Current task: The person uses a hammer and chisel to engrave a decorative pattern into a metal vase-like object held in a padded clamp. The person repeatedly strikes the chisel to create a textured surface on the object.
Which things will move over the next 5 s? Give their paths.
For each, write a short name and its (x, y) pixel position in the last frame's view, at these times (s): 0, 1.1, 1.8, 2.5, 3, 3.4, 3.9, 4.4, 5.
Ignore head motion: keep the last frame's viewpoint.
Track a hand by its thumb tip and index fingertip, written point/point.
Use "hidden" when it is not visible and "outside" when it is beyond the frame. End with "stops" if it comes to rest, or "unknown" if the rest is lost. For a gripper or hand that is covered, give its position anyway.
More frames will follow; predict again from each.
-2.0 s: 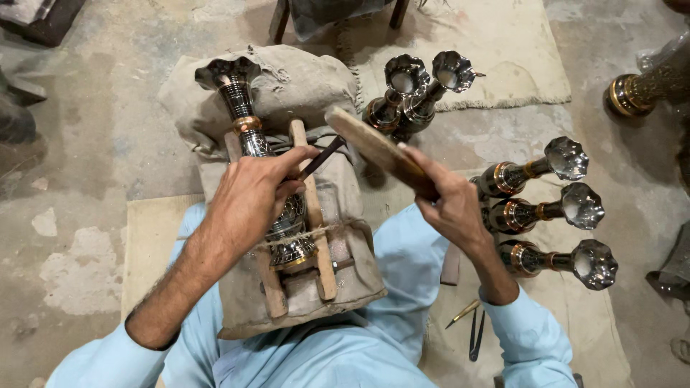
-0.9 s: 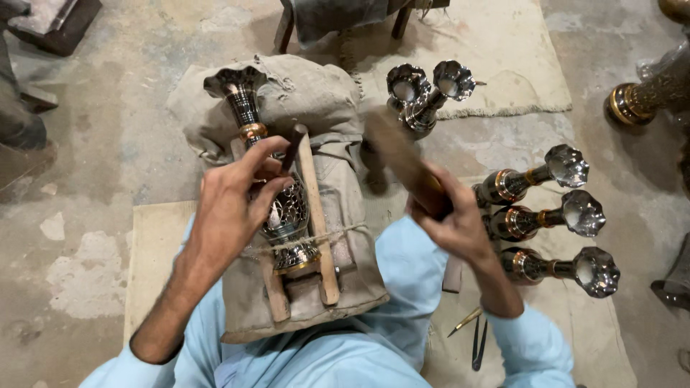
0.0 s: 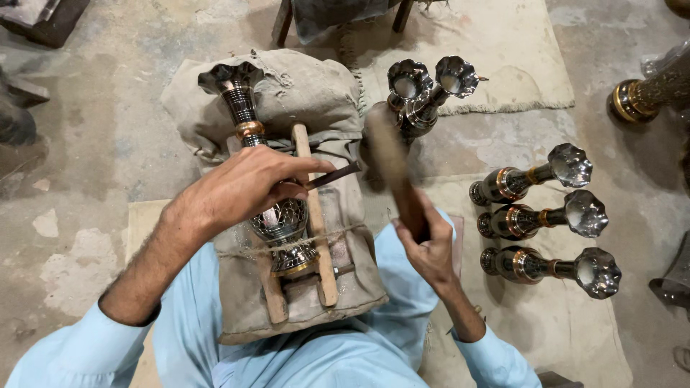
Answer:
long wooden mallet stick: (397, 175) (393, 83) (377, 123) (326, 89) (362, 86) (367, 88) (394, 100) (395, 162) (393, 164)
dark metal chisel: (329, 178) (287, 149) (262, 159) (254, 159) (282, 150) (290, 147) (299, 154) (310, 152) (324, 163)
left hand: (305, 196)/(329, 165) (287, 184)/(280, 142) (279, 182)/(253, 149) (278, 182)/(246, 155) (287, 181)/(273, 143) (287, 183)/(281, 140) (293, 185)/(292, 144) (298, 182)/(307, 140) (298, 187)/(320, 153)
right hand: (396, 222)/(413, 185) (417, 152)/(421, 96) (423, 140)/(383, 97) (380, 111)/(351, 58) (413, 129)/(389, 72) (419, 139)/(403, 78) (422, 163)/(415, 100) (420, 206)/(413, 153) (420, 198)/(420, 160)

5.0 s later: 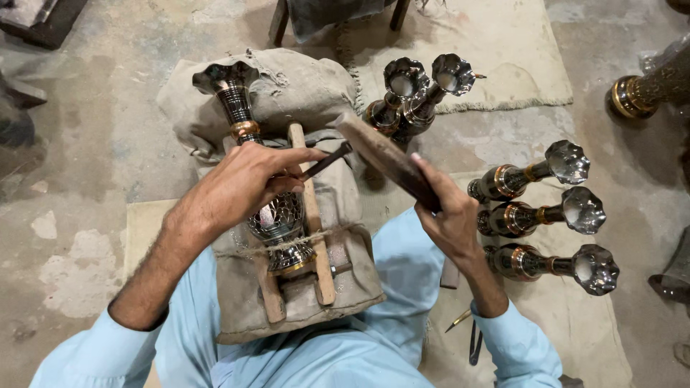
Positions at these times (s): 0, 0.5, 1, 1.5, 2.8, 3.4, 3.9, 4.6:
long wooden mallet stick: (394, 164) (388, 143) (371, 166) (374, 68) (372, 169) (343, 62) (373, 112) (391, 157)
dark metal chisel: (325, 163) (313, 151) (283, 147) (288, 147) (267, 139) (262, 143) (281, 143) (318, 160)
left hand: (298, 188)/(320, 153) (300, 181)/(307, 141) (294, 179)/(276, 136) (291, 181)/(280, 140) (284, 175)/(262, 131) (282, 177)/(254, 140) (289, 179)/(273, 137) (299, 189)/(315, 150)
right hand: (421, 198)/(421, 160) (432, 178)/(424, 125) (419, 188)/(386, 151) (430, 135)/(397, 89) (422, 202)/(401, 156) (397, 101)/(357, 41) (418, 136)/(379, 87) (425, 196)/(422, 144)

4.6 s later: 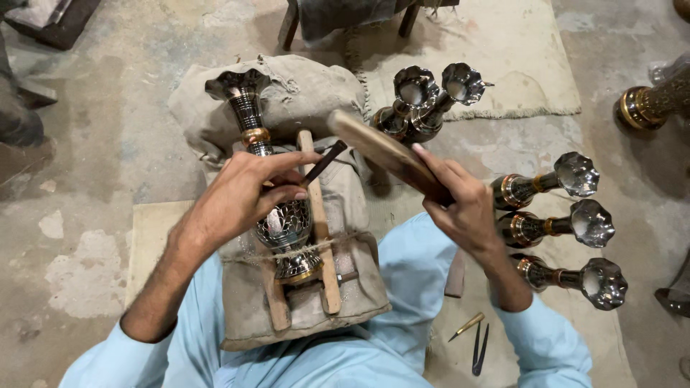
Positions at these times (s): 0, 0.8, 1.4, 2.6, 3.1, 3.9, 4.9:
long wooden mallet stick: (395, 160) (434, 165) (397, 166) (372, 58) (394, 117) (329, 39) (371, 94)
dark metal chisel: (322, 164) (332, 172) (332, 171) (286, 152) (287, 163) (258, 153) (288, 143)
left hand: (303, 192)/(319, 153) (309, 196)/(333, 162) (310, 195)/(331, 161) (293, 185)/(276, 146) (296, 196)/(277, 154) (280, 181)/(253, 149) (293, 181)/(281, 140)
right hand: (429, 199)/(426, 147) (418, 205)/(432, 173) (418, 200)/(420, 159) (419, 117)/(404, 53) (439, 136)/(380, 91) (398, 76)/(345, 16) (419, 133)/(387, 84)

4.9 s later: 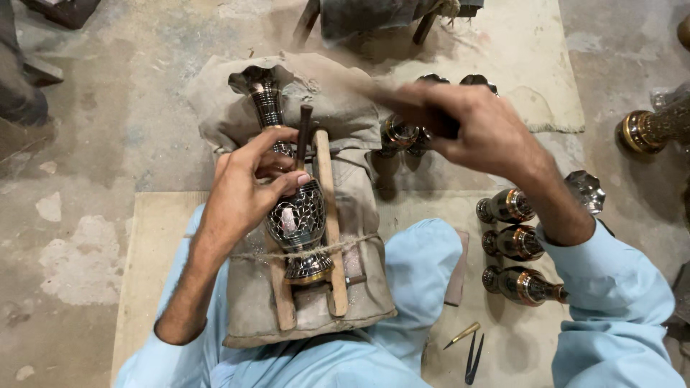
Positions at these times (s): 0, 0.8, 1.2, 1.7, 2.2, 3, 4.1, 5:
long wooden mallet stick: (388, 97) (388, 204) (419, 176) (426, 143) (405, 135) (370, 72) (399, 102) (379, 76)
dark metal chisel: (303, 139) (337, 161) (344, 169) (334, 159) (329, 153) (289, 137) (269, 144) (287, 139)
left hand: (305, 177)/(296, 136) (317, 187)/(341, 147) (320, 190)/(346, 156) (318, 186)/(337, 147) (313, 181)/(325, 138) (303, 176)/(282, 135) (292, 172)/(261, 139) (299, 173)/(282, 134)
right hand: (431, 139)/(406, 89) (417, 234)/(407, 191) (441, 211)/(444, 172) (437, 185)/(443, 136) (453, 173)/(433, 122) (418, 90)/(378, 47) (436, 115)/(383, 81) (429, 94)/(384, 56)

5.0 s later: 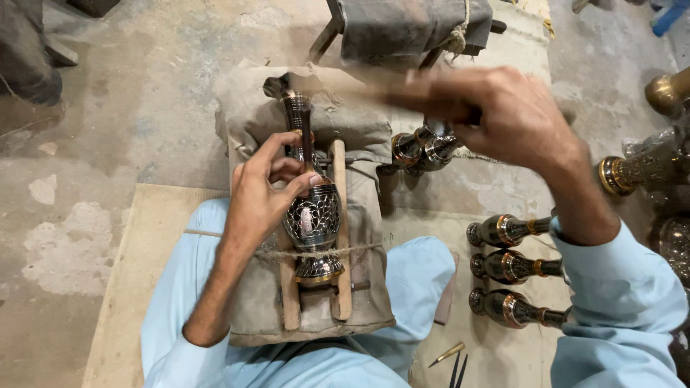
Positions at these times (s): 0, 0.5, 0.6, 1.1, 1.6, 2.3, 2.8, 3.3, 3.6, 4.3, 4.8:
long wooden mallet stick: (404, 95) (426, 80) (437, 110) (400, 69) (349, 36) (408, 65) (409, 108) (375, 66) (357, 49) (398, 152) (405, 203)
dark metal chisel: (307, 142) (324, 147) (322, 146) (286, 147) (278, 145) (334, 153) (328, 153) (284, 148) (274, 151) (280, 151) (274, 194)
left hand: (315, 176)/(303, 137) (317, 185)/(317, 142) (318, 183)/(315, 141) (307, 178)/(283, 144) (303, 176)/(274, 144) (321, 184)/(330, 144) (319, 185)/(322, 144) (303, 180)/(277, 142) (301, 179)/(270, 149) (295, 183)/(273, 143) (276, 217)/(277, 183)
right hand: (447, 117)/(412, 77) (465, 136)/(444, 81) (469, 132)/(438, 88) (437, 76)/(387, 41) (387, 71)/(359, 30) (438, 126)/(442, 64) (461, 148)/(440, 92) (423, 88)/(381, 31) (396, 61)/(330, 11) (446, 188)/(420, 141) (404, 255)/(390, 198)

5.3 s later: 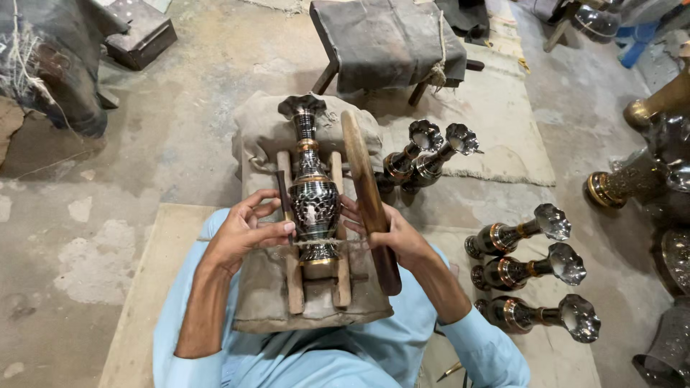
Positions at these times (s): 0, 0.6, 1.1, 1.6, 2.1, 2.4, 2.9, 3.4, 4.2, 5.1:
long wooden mallet stick: (371, 203) (364, 206) (391, 213) (423, 229) (424, 231) (446, 251) (407, 216) (382, 181) (267, 165) (291, 168)
dark metal chisel: (286, 205) (285, 205) (154, 220) (181, 240) (157, 274) (158, 255) (262, 207) (270, 208) (268, 219) (271, 218)
left hand: (289, 226)/(284, 196) (287, 229)/(286, 196) (166, 214)/(167, 215) (216, 235)/(222, 236) (183, 254)/(187, 255) (170, 250)/(164, 250) (288, 220)/(263, 187) (297, 221)/(253, 192) (295, 224)/(266, 212) (296, 225)/(269, 206)
right hand: (372, 247)/(350, 196) (363, 248)/(346, 204) (384, 257)/(372, 204) (411, 271)/(402, 222) (407, 276)/(404, 234) (397, 282)/(415, 258) (392, 256)/(394, 236) (418, 210)/(400, 160) (326, 163)/(268, 127) (313, 173)/(258, 144)

